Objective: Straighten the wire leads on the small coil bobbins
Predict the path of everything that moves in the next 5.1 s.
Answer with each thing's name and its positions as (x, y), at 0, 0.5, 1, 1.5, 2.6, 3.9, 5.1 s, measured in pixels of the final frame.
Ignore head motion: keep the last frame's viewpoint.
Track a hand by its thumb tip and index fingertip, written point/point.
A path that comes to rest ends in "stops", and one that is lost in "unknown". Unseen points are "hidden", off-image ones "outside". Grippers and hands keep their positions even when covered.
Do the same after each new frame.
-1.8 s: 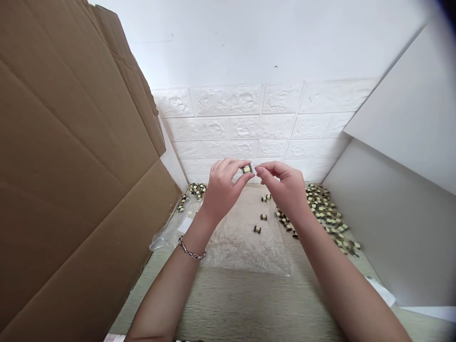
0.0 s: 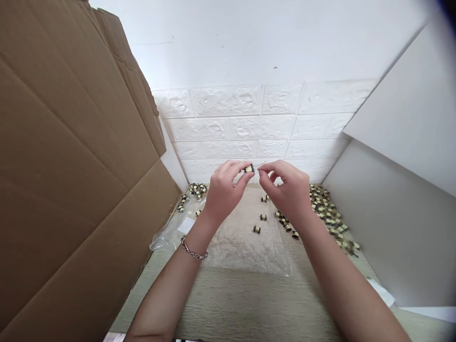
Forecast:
small black and yellow coil bobbin: (249, 169) (250, 170) (247, 169) (248, 176) (254, 177) (250, 172) (256, 176)
left hand: (253, 174)/(254, 164) (252, 171)/(254, 170) (251, 175)/(249, 168) (252, 180)/(249, 177) (255, 174)/(257, 183) (252, 170)/(254, 177) (258, 174)/(262, 182)
right hand: (263, 173)/(258, 173) (259, 175)/(255, 176) (260, 176)/(254, 180) (260, 180)/(259, 187) (261, 176)/(257, 177) (258, 175)/(253, 174) (263, 174)/(258, 172)

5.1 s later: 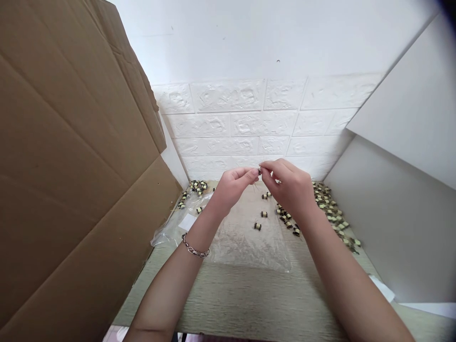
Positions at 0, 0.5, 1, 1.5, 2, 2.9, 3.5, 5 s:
small black and yellow coil bobbin: (258, 172) (255, 173) (255, 172) (258, 171) (260, 171) (258, 171) (257, 171) (249, 166)
left hand: (261, 169)/(264, 178) (256, 168)/(259, 179) (257, 169)/(259, 181) (257, 167)/(266, 172) (257, 166)/(266, 173) (259, 166)/(264, 172) (256, 166)/(261, 172) (256, 171)/(256, 158)

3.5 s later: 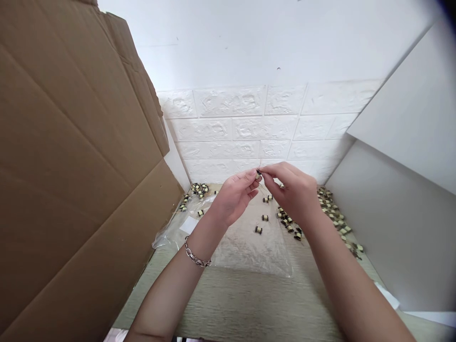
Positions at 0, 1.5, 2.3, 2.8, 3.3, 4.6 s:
left hand: (256, 170)/(262, 176) (256, 175)/(257, 162) (258, 177)/(257, 168) (258, 176)/(256, 166) (260, 177)/(259, 167) (261, 176)/(260, 167)

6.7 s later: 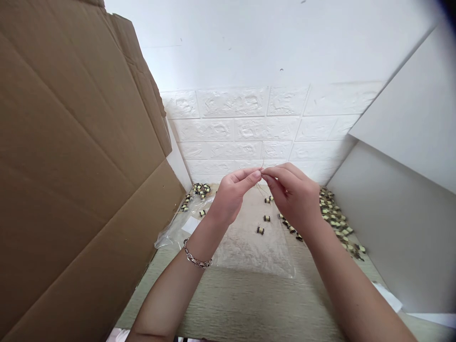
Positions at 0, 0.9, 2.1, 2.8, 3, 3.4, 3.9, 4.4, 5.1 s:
left hand: (262, 172)/(268, 171) (262, 170)/(263, 166) (262, 170)/(266, 168) (260, 170)/(269, 173) (262, 172)/(268, 169) (262, 175)/(262, 167) (260, 176)/(258, 167) (257, 179)/(261, 170) (268, 184)/(277, 181)
right hand: (268, 178)/(260, 176) (268, 175)/(261, 173) (272, 175)/(271, 174) (270, 175)/(263, 173) (271, 176)/(266, 177) (272, 175)/(266, 177) (268, 177)/(265, 178) (265, 179)/(264, 184) (270, 177)/(264, 180)

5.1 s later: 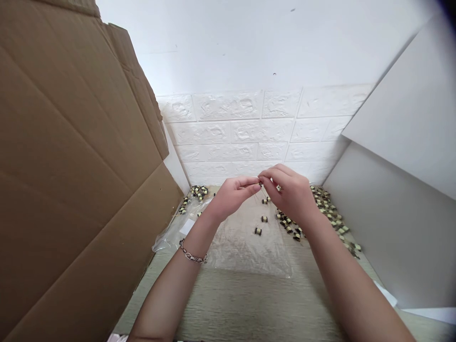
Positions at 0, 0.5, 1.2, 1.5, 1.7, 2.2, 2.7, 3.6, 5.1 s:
small black and yellow coil bobbin: (259, 182) (256, 180) (257, 179) (256, 178) stops
left hand: (262, 185)/(271, 182) (254, 178)/(260, 184) (256, 176)/(261, 184) (255, 175)/(258, 183) (254, 175)/(259, 184) (254, 173)/(258, 170) (259, 179)/(258, 168) stops

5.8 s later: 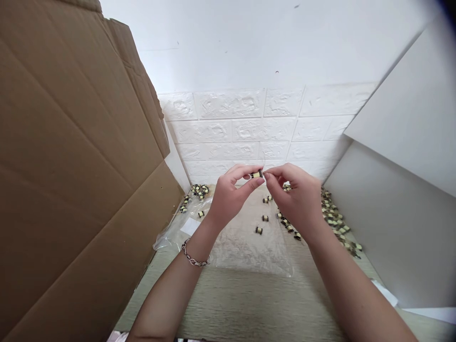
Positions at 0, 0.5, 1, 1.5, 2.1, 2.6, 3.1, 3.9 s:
left hand: (263, 180)/(265, 168) (259, 173)/(268, 174) (254, 172)/(262, 184) (252, 170)/(260, 177) (255, 173)/(263, 179) (257, 173)/(265, 182) (255, 171)/(262, 181) (259, 173)/(266, 181)
right hand: (269, 176)/(266, 181) (270, 175)/(265, 176) (264, 182)/(263, 185) (265, 178)/(262, 172) (267, 179)/(259, 176) (267, 180)/(258, 178) (269, 178)/(260, 175) (268, 181)/(263, 180)

